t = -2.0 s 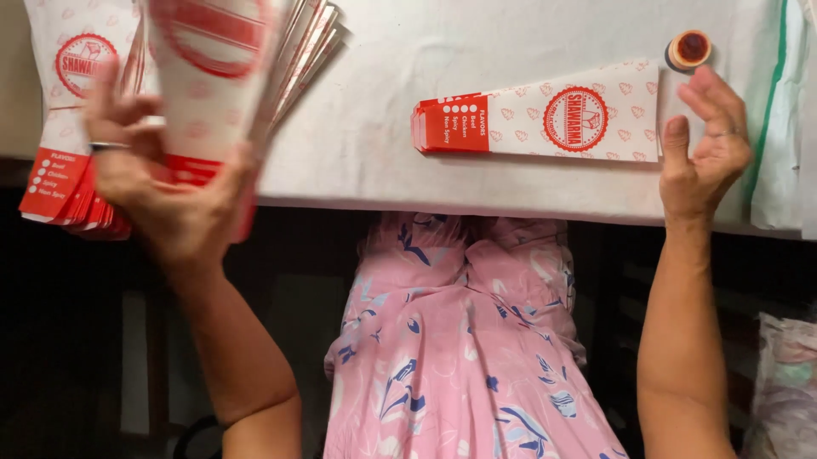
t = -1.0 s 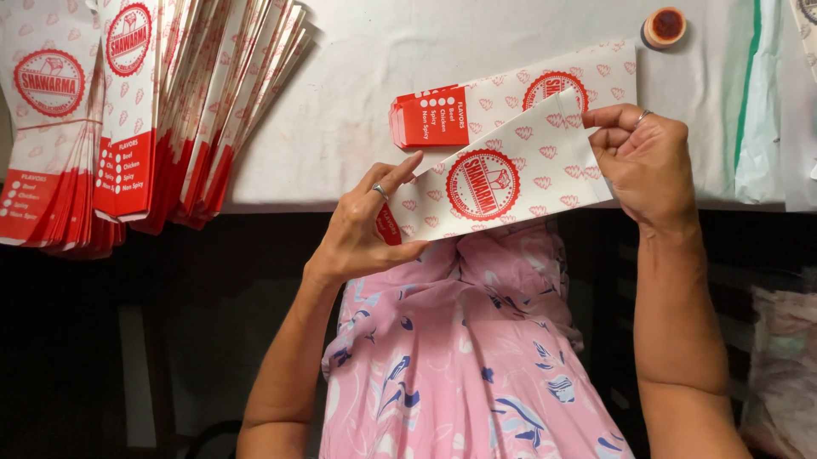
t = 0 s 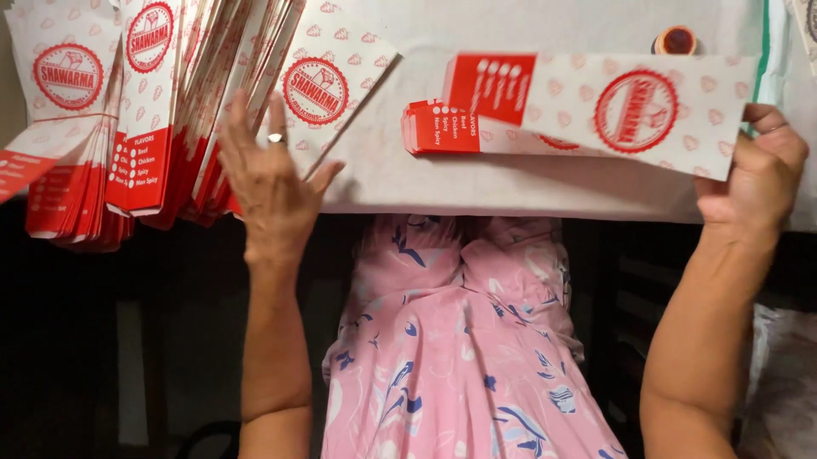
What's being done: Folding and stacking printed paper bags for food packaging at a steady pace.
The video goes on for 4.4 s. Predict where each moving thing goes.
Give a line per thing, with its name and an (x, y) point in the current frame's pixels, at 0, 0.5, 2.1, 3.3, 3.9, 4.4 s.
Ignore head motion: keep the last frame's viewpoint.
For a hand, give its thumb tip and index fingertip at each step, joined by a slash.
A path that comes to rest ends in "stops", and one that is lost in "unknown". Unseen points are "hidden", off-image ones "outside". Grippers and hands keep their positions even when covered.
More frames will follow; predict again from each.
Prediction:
small bunch of red and white shawarma paper bags: (304, 112) (306, 113) (306, 113) (314, 113) (336, 117) (468, 167)
red and white shawarma paper bag: (600, 108) (548, 130) (652, 89) (523, 136) (523, 136) hidden
left hand: (341, 162)/(272, 93) (494, 161)/(491, 145) (502, 165)/(494, 152) (338, 171)/(273, 109) (325, 159)/(261, 103) (409, 226)/(381, 138)
right hand: (711, 124)/(736, 107) (653, 126)/(670, 114) (755, 143)/(729, 113) (551, 177)/(528, 85) (543, 133)/(560, 71) (544, 130)/(557, 113)

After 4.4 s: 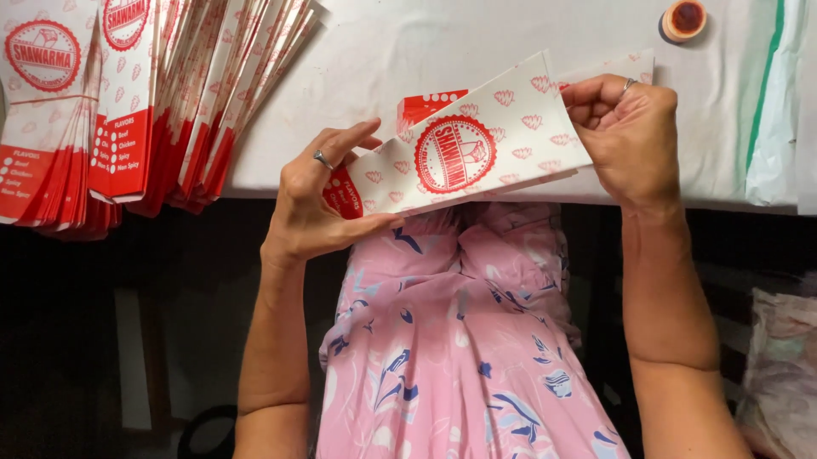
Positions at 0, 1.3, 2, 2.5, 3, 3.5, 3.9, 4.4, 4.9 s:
small bunch of red and white shawarma paper bags: (462, 153) (312, 89) stops
red and white shawarma paper bag: hidden (566, 108) (559, 120) (538, 128) (602, 312) (553, 223) (535, 197) (577, 216) (651, 136)
red and white shawarma paper bag: hidden hidden hidden hidden (564, 80) (540, 109) (540, 109) hidden hidden
left hand: (401, 215)/(370, 123) (461, 148)/(448, 93) (492, 122)/(482, 120) (498, 125)/(484, 121) (498, 92)/(492, 100) (527, 200)/(482, 194) (511, 186)/(498, 179) (496, 89)/(492, 92) (474, 139)/(494, 126)
right hand: (541, 114)/(555, 96) (694, 113)/(717, 96) (727, 92)/(732, 83) (547, 125)/(550, 137) (648, 400)/(620, 363) (583, 202)/(576, 199) (544, 186)/(562, 171) (595, 228)/(596, 234) (749, 141)/(733, 91)

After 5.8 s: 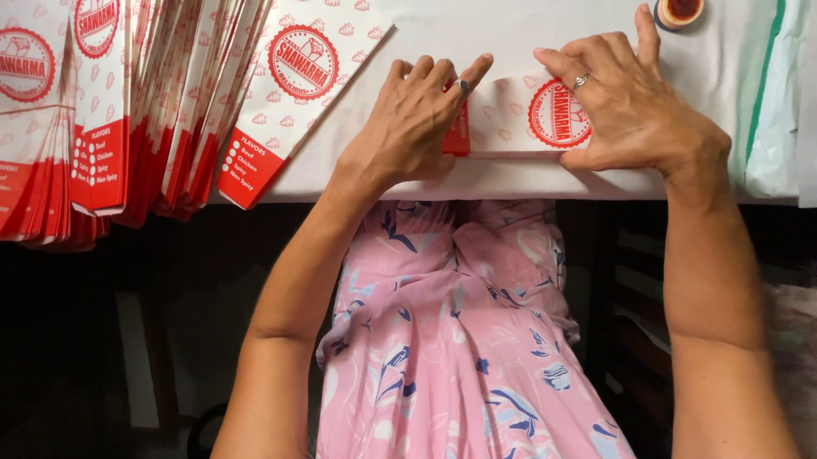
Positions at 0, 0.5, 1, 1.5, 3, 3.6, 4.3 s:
small bunch of red and white shawarma paper bags: (294, 88) (294, 88) (294, 88) (299, 84) (544, 237) (547, 280) (535, 221)
red and white shawarma paper bag: hidden hidden hidden hidden (524, 97) (521, 117) (515, 121)
left hand: (445, 149)/(487, 54) (503, 156)/(501, 69) (491, 143)/(492, 77) (299, 117)/(284, 118) (483, 47)/(472, 46) (525, 150)/(491, 142) (505, 204)/(504, 204)
right hand: (569, 165)/(538, 53) (508, 159)/(512, 64) (587, 126)/(621, 55) (620, 129)/(654, 44) (577, 243)/(564, 251) (604, 285)/(574, 280) (542, 214)/(549, 194)

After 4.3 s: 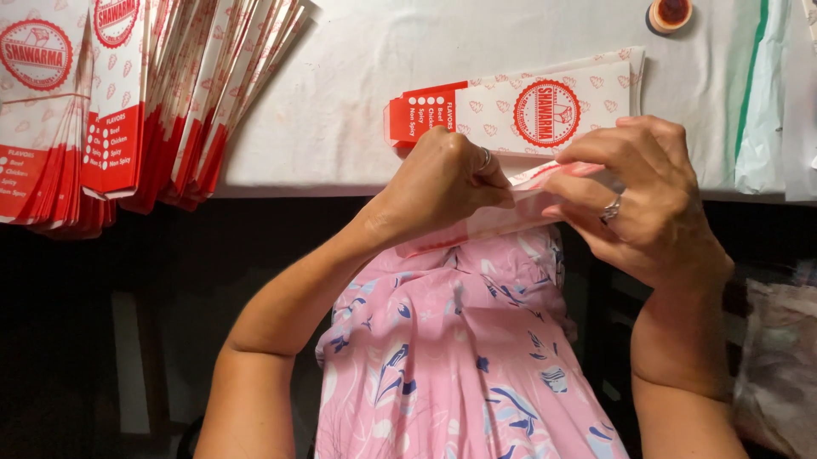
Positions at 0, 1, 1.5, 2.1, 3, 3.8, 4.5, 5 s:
small bunch of red and white shawarma paper bags: (536, 204) (562, 297) (542, 202) (535, 197) (570, 285) (569, 336) (531, 204) (527, 217)
red and white shawarma paper bag: hidden (549, 103) (523, 105) (523, 105) hidden hidden hidden hidden
red and white shawarma paper bag: hidden hidden hidden hidden (539, 119) (539, 97) (524, 90) (524, 90)
left hand: (506, 195)/(505, 195) (514, 109)/(499, 120) (514, 193)/(508, 199) (510, 187)/(508, 186) (490, 84)/(497, 86) (480, 97)/(493, 100) (514, 217)/(490, 225) (512, 208)/(507, 202)
right hand: (542, 201)/(549, 181) (597, 303)/(576, 296) (572, 185)/(577, 190) (544, 185)/(563, 174) (607, 332)/(581, 323) (605, 389)/(594, 363) (539, 222)/(554, 216) (539, 196)/(549, 188)

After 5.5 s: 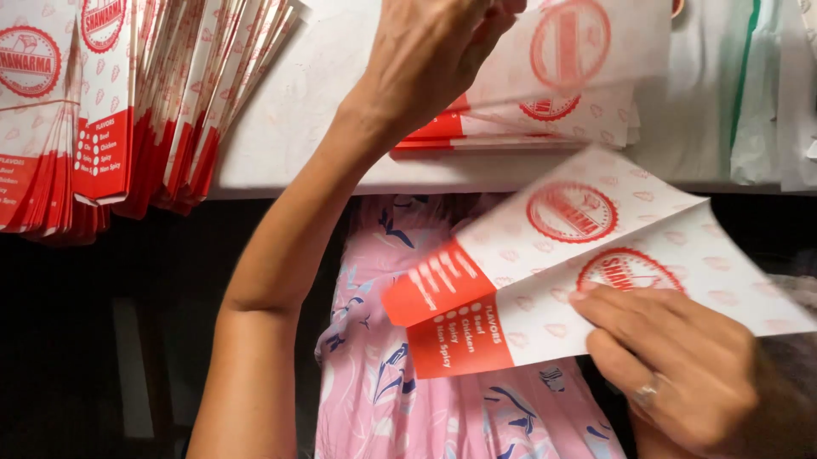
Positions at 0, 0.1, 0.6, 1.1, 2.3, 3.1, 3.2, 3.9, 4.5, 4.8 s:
small bunch of red and white shawarma paper bags: (574, 274) (616, 282) (579, 62) (513, 111) hidden hidden hidden hidden hidden hidden
stack of folded shawarma paper bags: (523, 125) (523, 125) (523, 125) (523, 125) (523, 125) (512, 121) (513, 119) (483, 113) stops
right hand: (611, 362)/(595, 342) (658, 358)/(628, 321) (594, 70)/(585, 75) (553, 188)/(531, 50) (487, 129)/(499, 67) (602, 93)/(639, 39) (659, 67)/(699, 46) (505, 128)/(518, 69) (522, 157)/(534, 75) (533, 148)/(545, 76)

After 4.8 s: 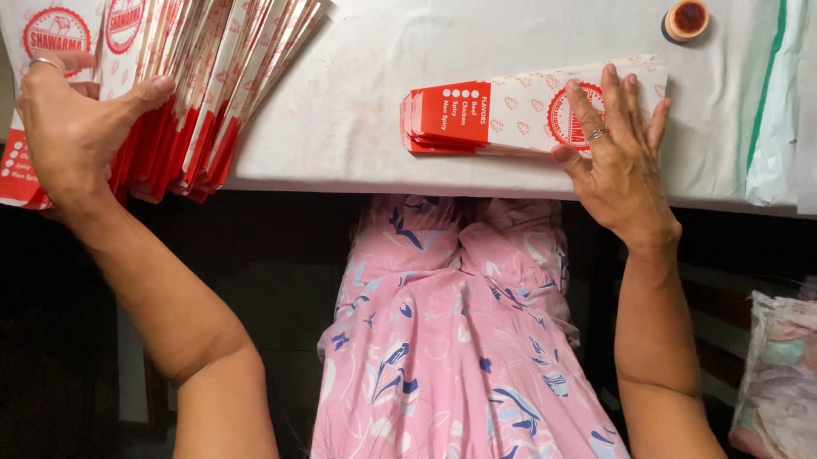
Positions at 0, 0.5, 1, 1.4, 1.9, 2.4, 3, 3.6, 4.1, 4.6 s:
small bunch of red and white shawarma paper bags: (121, 64) (95, 66) (520, 136) (514, 156) (493, 146) (344, 63) (339, 71) stops
red and white shawarma paper bag: hidden hidden hidden hidden (636, 120) (661, 61) (569, 114) (549, 127) (649, 211) (630, 48)
red and white shawarma paper bag: hidden hidden hidden hidden hidden hidden hidden hidden (564, 80) (543, 115)
left hand: (168, 82)/(90, 67) (153, 68)/(49, 72) (440, 199)/(449, 111) (445, 218)/(452, 117) (417, 204)/(423, 112) (388, 109)/(316, 12) (492, 115)/(488, 111) (504, 96)/(490, 92) (478, 46)/(483, 40) (489, 150)/(491, 131)
right hand: (553, 154)/(569, 83) (588, 128)/(597, 82) (608, 101)/(634, 81) (610, 118)/(628, 103) (648, 90)/(661, 84) (780, 103)/(786, 78) (674, 113)/(694, 97) (563, 99)/(571, 96) (697, 284)/(695, 280) (677, 82)/(652, 91)

